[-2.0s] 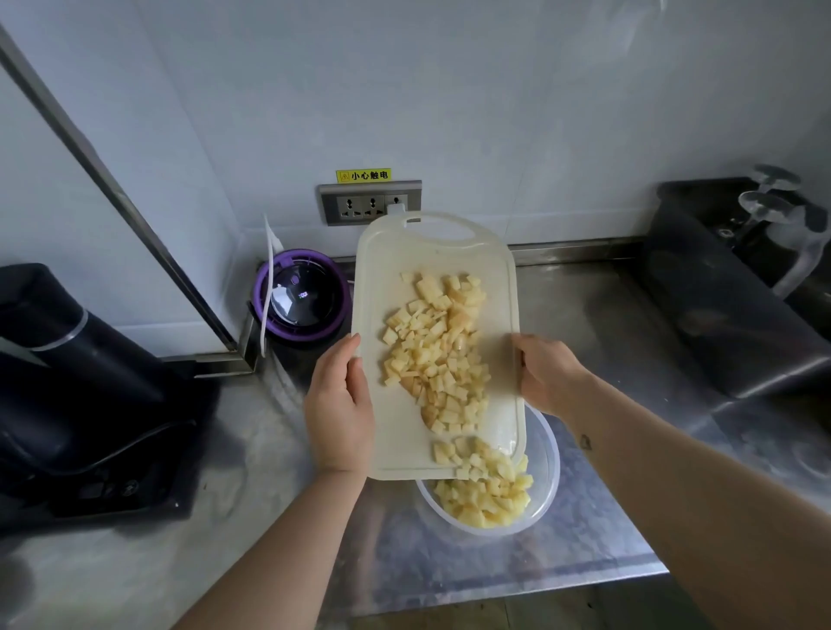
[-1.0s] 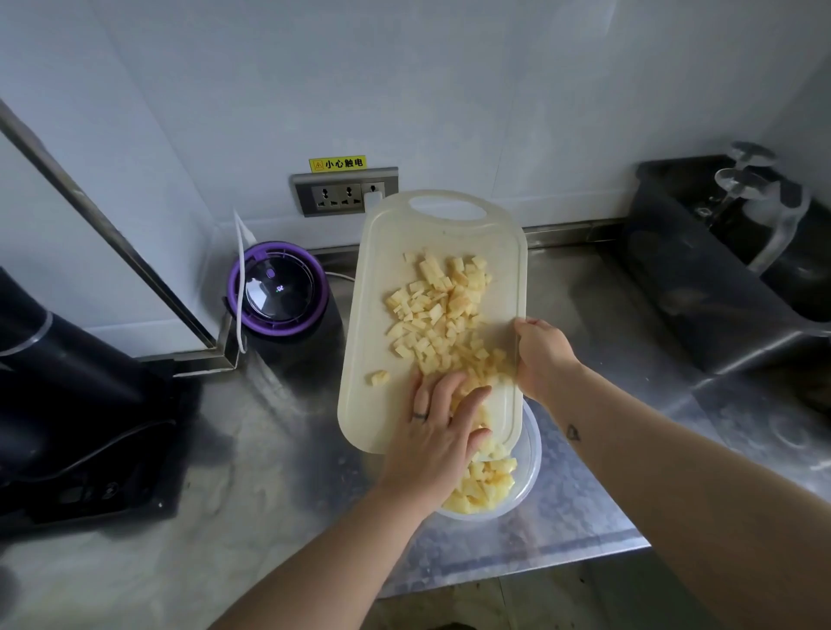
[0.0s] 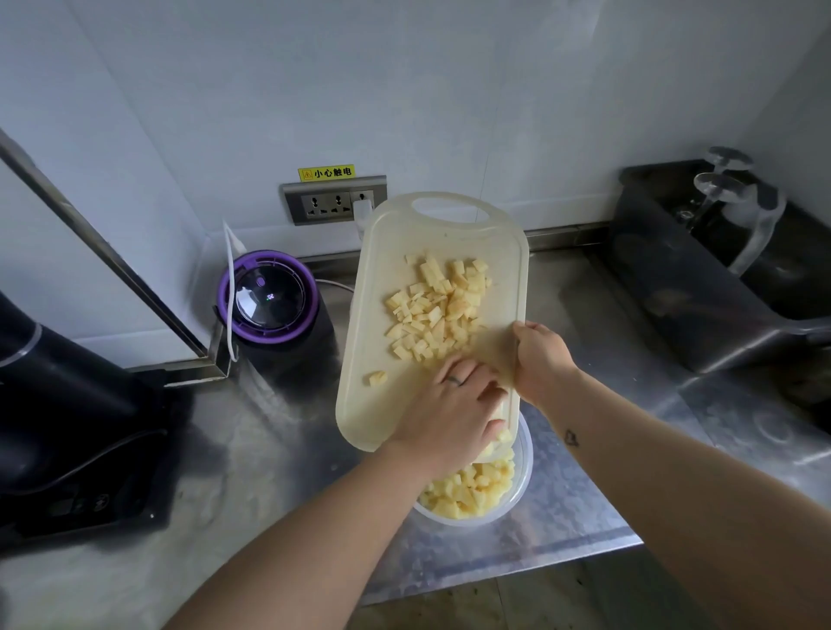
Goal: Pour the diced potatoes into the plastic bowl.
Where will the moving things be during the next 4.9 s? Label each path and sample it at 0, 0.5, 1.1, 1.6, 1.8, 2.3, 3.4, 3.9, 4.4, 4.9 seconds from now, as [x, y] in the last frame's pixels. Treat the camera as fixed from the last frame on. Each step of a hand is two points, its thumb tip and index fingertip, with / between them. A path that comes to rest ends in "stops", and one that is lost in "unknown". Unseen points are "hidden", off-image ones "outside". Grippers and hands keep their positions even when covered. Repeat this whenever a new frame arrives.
cream plastic cutting board: [435, 326] [435, 326] [443, 325] [449, 326] [451, 326] [449, 323] [452, 324] [446, 326] [431, 320] [421, 320]
diced potatoes: [444, 338] [440, 340] [450, 344] [457, 348] [458, 349] [456, 343] [452, 332] [451, 333] [437, 337] [421, 351]
left hand: [502, 420]/[496, 393] [493, 475]/[493, 460] [463, 458]/[482, 434] [461, 456]/[469, 424] [444, 426]/[456, 402] [477, 427]/[487, 388] [358, 354]/[353, 337] [349, 359]/[369, 357] [339, 357]/[359, 351] [331, 358]/[343, 349]
right hand: [515, 327]/[507, 329] [512, 330]/[505, 334] [520, 332]/[512, 335] [527, 335]/[519, 336] [530, 336]/[521, 337] [527, 334]/[519, 336] [529, 330]/[518, 334] [490, 251]/[489, 225] [466, 335]/[464, 317] [446, 425]/[438, 399]

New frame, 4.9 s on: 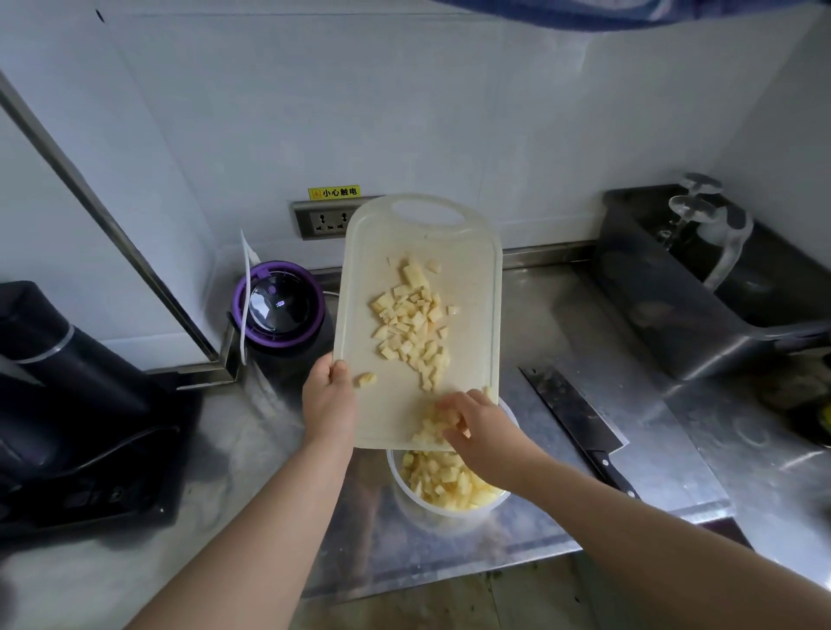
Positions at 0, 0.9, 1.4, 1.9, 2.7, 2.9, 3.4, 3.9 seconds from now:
diced potatoes: [419, 353] [450, 445] [451, 478] [453, 455] [453, 472] [458, 460] stops
left hand: [336, 359]/[347, 351] [345, 368]/[364, 366] [347, 364]/[361, 361] [343, 364]/[363, 367] [342, 365]/[360, 357] [340, 363]/[360, 359] [326, 367]/[350, 356] [323, 368]/[338, 355]
right hand: [442, 421]/[435, 398] [354, 352]/[363, 324] [408, 445]/[394, 412] [397, 299]/[391, 277] [422, 410]/[418, 404] [423, 363]/[415, 354] [424, 283]/[424, 284] [437, 397]/[431, 387]

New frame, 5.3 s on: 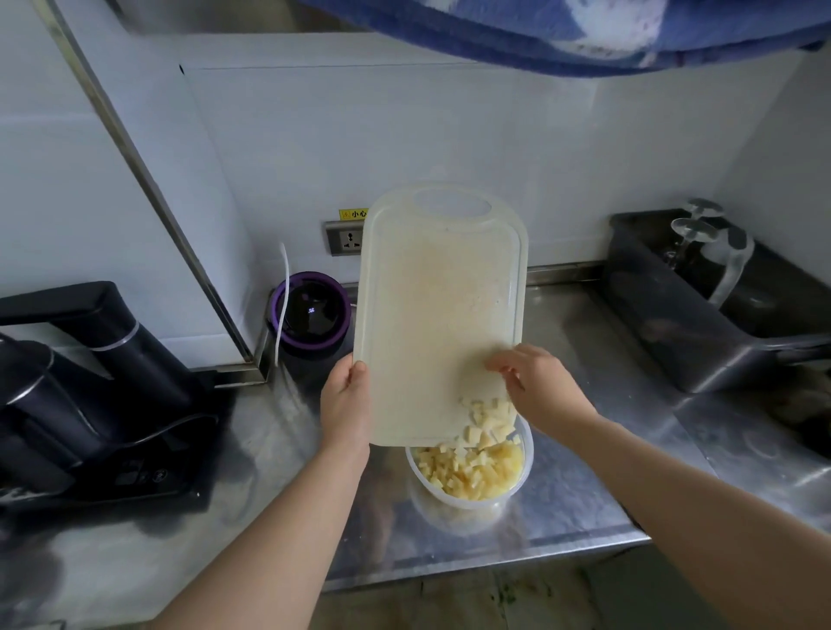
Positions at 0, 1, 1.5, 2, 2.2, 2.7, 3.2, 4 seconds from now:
cream plastic cutting board: [440, 317] [431, 301] [397, 296] [389, 283] [426, 348] [422, 445] [447, 456] [447, 456]
diced potatoes: [473, 461] [460, 466] [469, 460] [536, 422] [617, 405] [637, 435] [505, 449] [403, 415]
clear plastic bowl: [469, 456] [469, 456] [469, 456] [540, 410] [630, 395] [646, 425] [508, 439] [407, 418]
black-handled cleaver: [604, 451] [604, 451] [604, 451] [604, 451] [604, 451] [604, 451] [604, 451] [589, 436]
left hand: [358, 364]/[377, 353] [355, 358]/[376, 349] [326, 360]/[347, 347] [332, 379]/[343, 357] [396, 413]/[401, 397] [478, 500]/[467, 480] [468, 419]/[464, 431] [383, 434]/[374, 432]
right hand: [509, 366]/[488, 362] [484, 422]/[448, 415] [526, 463]/[526, 465] [588, 449]/[576, 424] [665, 438]/[660, 411] [685, 468]/[681, 441] [570, 455]/[551, 448] [618, 482]/[617, 464]

